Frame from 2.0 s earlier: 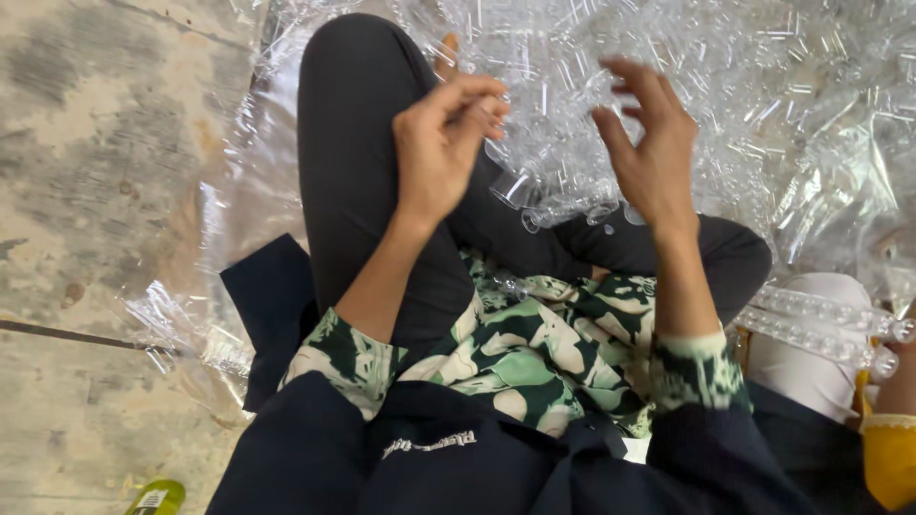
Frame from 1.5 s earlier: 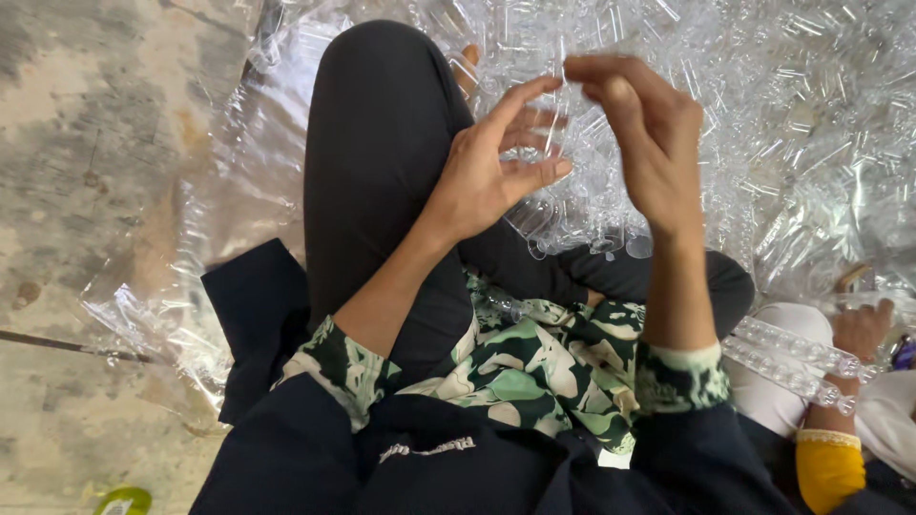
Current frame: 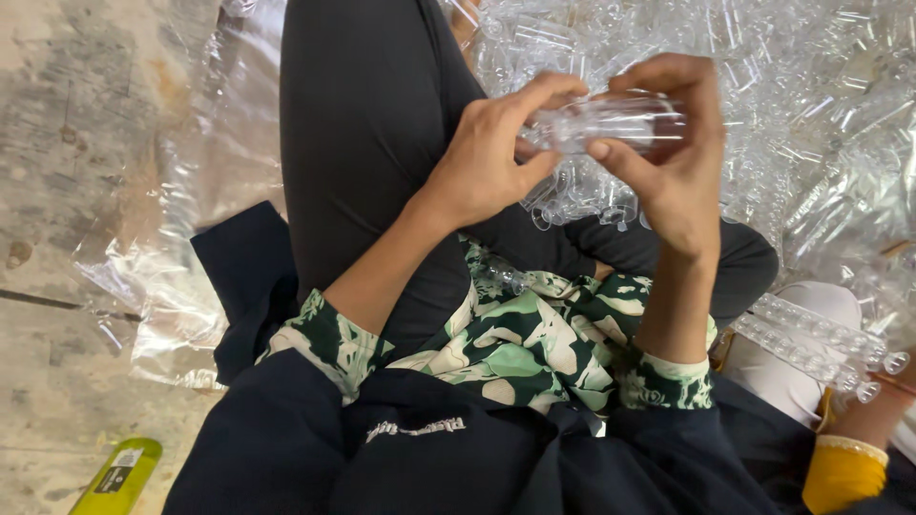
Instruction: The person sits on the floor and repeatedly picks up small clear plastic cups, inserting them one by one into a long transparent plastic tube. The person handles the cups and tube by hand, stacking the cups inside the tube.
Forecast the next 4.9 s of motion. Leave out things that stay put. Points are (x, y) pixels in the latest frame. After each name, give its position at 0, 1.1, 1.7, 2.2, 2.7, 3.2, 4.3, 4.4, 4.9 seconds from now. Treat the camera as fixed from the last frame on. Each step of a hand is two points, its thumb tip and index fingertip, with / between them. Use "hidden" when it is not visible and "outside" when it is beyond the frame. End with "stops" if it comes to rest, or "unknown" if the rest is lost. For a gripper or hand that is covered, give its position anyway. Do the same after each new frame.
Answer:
stack of clear plastic cups: (601, 124) (632, 168) (624, 180) (555, 107) (571, 122) (520, 97) (567, 114) (551, 110) (551, 125)
small clear plastic cup: hidden (576, 204) (576, 204) (576, 204) (576, 204) (576, 204) (582, 231) (587, 229) (609, 253)
left hand: (552, 145)/(574, 90) (561, 105)/(548, 87) (577, 190)/(597, 146) (581, 127)/(564, 113) (583, 152)/(590, 117) (566, 107)/(573, 95) (587, 163)/(589, 155) (582, 151)/(591, 147) (588, 157)/(604, 133)
right hand: (580, 142)/(639, 80) (612, 196)/(712, 142) (606, 209)/(720, 116) (565, 222)/(605, 170) (642, 156)/(647, 152) (556, 214)/(575, 177) (590, 221)/(655, 177) (613, 235)/(684, 195) (612, 261)/(645, 220)

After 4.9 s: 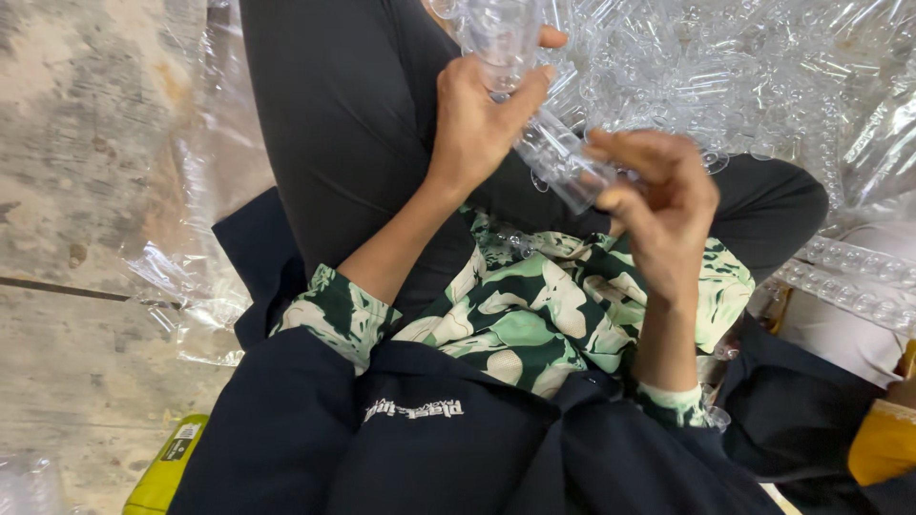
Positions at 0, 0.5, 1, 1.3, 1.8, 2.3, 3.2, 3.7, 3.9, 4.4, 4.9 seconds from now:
stack of clear plastic cups: (501, 40) (490, 36) (563, 102) (605, 127) (471, 33) (475, 28) (546, 53) (646, 120) (582, 67) (590, 74) (534, 67)
small clear plastic cup: (561, 160) (591, 119) (641, 120) hidden hidden hidden hidden hidden hidden hidden hidden
small clear plastic cup: hidden hidden hidden hidden (552, 118) (558, 114) (588, 137) hidden hidden hidden hidden
small clear plastic cup: hidden hidden hidden hidden hidden (694, 89) (639, 139) hidden hidden hidden hidden
left hand: (546, 70)/(558, 39) (547, 58)/(561, 37) (568, 131)/(577, 87) (564, 133)/(573, 92) (520, 45)/(530, 66) (524, 32)/(536, 55) (577, 89)/(567, 95) (557, 108)/(564, 87) (554, 105)/(562, 91) (572, 113)/(571, 111) (567, 94)/(575, 69)
right hand: (588, 183)/(621, 134) (594, 139)/(606, 98) (647, 124)/(639, 105) (621, 133)/(646, 111) (563, 136)/(614, 73) (691, 108)/(705, 72) (593, 158)/(672, 94) (663, 149)/(768, 76) (635, 151)/(687, 93) (636, 156)/(645, 151) (587, 179)/(573, 151)

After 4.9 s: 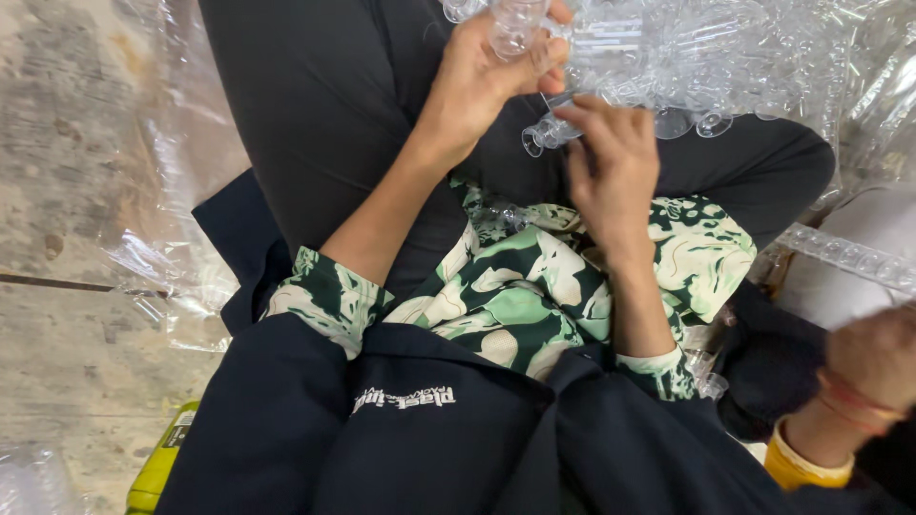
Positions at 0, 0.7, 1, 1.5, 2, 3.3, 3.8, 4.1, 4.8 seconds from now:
stack of clear plastic cups: (518, 21) (500, 32) (500, 33) (529, 50) (539, 55) (516, 41) (577, 60) (570, 72) (568, 71)
small clear plastic cup: hidden (578, 78) (571, 90) (545, 153) (544, 162) (568, 118) (584, 151) (596, 151) (580, 177)
small clear plastic cup: hidden (623, 131) (631, 132) (591, 114) (631, 117) (623, 144) (641, 148) (657, 143) (651, 151)
left hand: (554, 51)/(563, 23) (541, 40)/(553, 29) (545, 48)/(560, 45) (571, 77)/(574, 82) (572, 97)/(564, 107) (559, 42)/(560, 49) (606, 141)/(637, 118) (615, 153)/(650, 112) (608, 162)/(608, 135)
right hand: (579, 144)/(563, 115) (618, 137)/(661, 98) (653, 136)/(670, 93) (577, 139)/(618, 93) (649, 131)/(685, 76) (615, 180)/(665, 150) (640, 166)/(672, 125) (664, 157)/(702, 114) (674, 113)/(690, 116)

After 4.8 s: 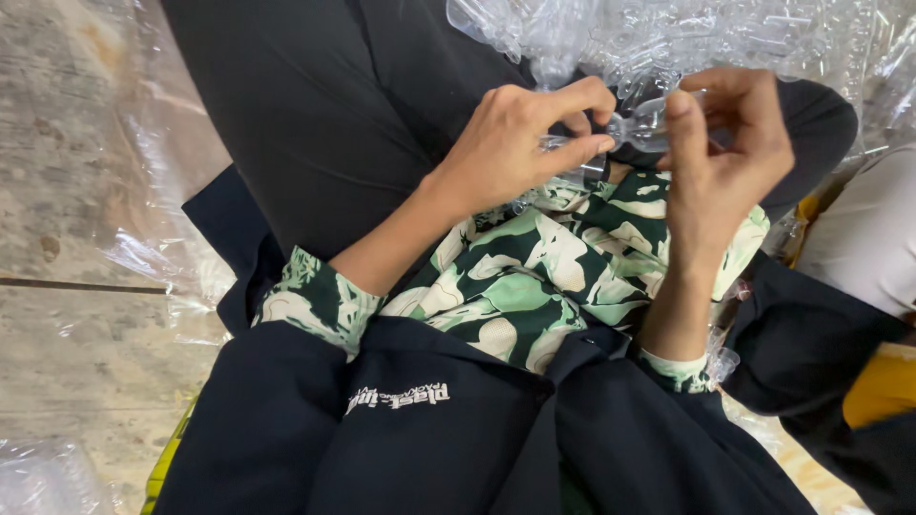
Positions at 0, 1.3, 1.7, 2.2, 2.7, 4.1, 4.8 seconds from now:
stack of clear plastic cups: (558, 43) hidden hidden hidden (596, 64) (600, 77) (610, 79)
small clear plastic cup: (575, 157) (568, 164) (568, 141) (569, 97) (513, 49) hidden hidden
small clear plastic cup: (651, 126) (652, 124) (633, 145) (610, 67) hidden hidden hidden
left hand: (604, 141)/(604, 111) (564, 86)/(558, 77) (547, 66)/(542, 35) (593, 155)/(582, 60) (555, 88)/(535, 1) (561, 153)/(586, 40) (550, 138)/(565, 60)
right hand: (676, 84)/(694, 86) (695, 87)/(692, 99) (657, 128)/(662, 117) (654, 16)/outside (595, 58)/outside (701, 99)/(713, 41) (742, 132)/(741, 108)

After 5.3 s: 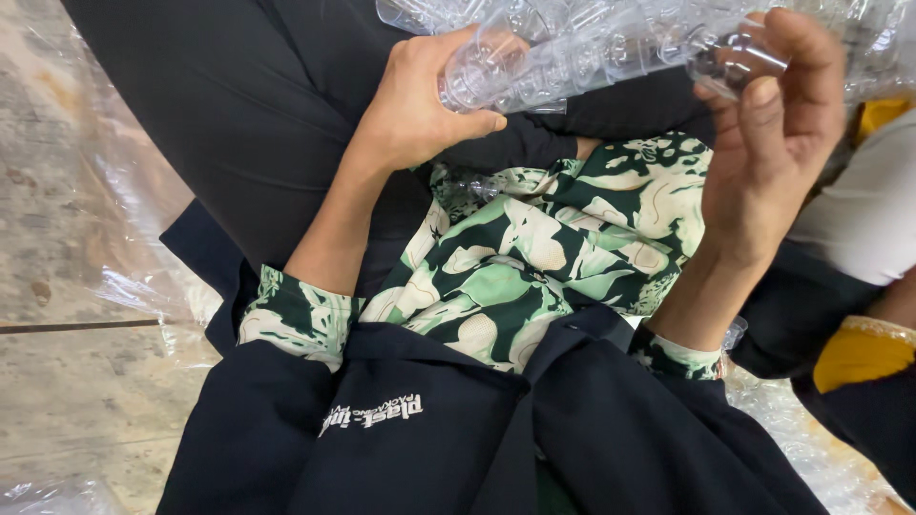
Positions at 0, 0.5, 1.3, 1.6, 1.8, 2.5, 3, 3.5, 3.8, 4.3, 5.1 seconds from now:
stack of clear plastic cups: (572, 60) (627, 99) (761, 120) (731, 148) (743, 178) (801, 203) (814, 160) stops
stack of clear plastic cups: hidden hidden hidden hidden hidden hidden hidden hidden hidden outside (624, 43)
small clear plastic cup: (737, 60) (725, 78) hidden hidden hidden hidden hidden hidden hidden hidden hidden
left hand: (495, 123)/(501, 43) (543, 151)/(553, 82) (541, 169)/(556, 137) (557, 189)/(577, 149) (593, 214)/(644, 134) (695, 303)/(758, 264) (676, 167)/(683, 153) (572, 50)/(559, 44) (533, 36)/(523, 28) (560, 67)/outside (548, 84)/(585, 43)
right hand: (759, 90)/(781, 41) (698, 109)/(819, 21) (795, 132)/(845, 96) (784, 193)/(882, 133) (795, 201)/(861, 158) (729, 163)/(761, 161) (763, 185)/(775, 188) outside outside outside (644, 54)/outside

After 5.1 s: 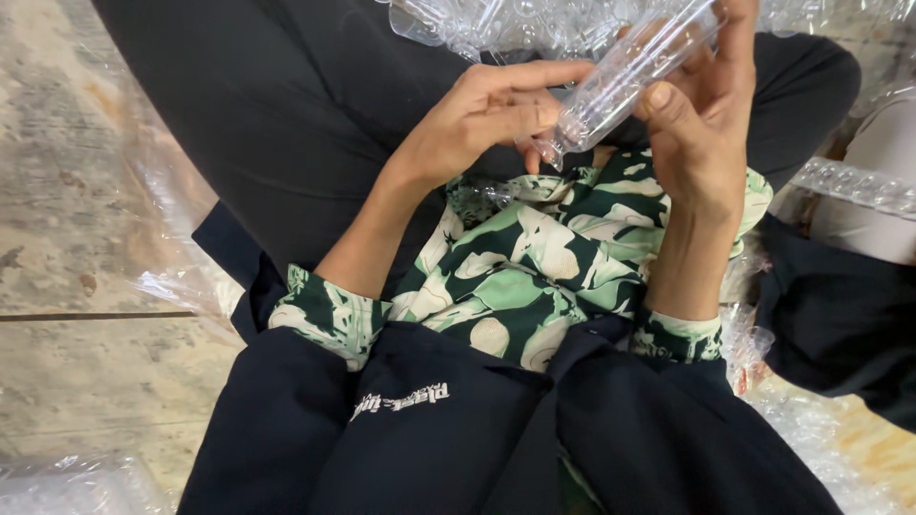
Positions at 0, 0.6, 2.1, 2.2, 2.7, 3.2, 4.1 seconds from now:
stack of clear plastic cups: (630, 74) (646, 82) (599, 103) (561, 83) (524, 68) (476, 56) (466, 58)
left hand: (547, 118)/(588, 73) (537, 87)/(572, 84) (574, 189)/(573, 156) (566, 134)/(555, 122) (540, 90)/(531, 76) (514, 52)/(512, 47) (501, 51)/(505, 49)
right hand: (650, 88)/outside (658, 106)/(742, 1) (621, 132)/(686, 31) (612, 104)/(645, 65) (588, 100)/(610, 89) (592, 88)/(632, 50) (727, 51)/(737, 53)

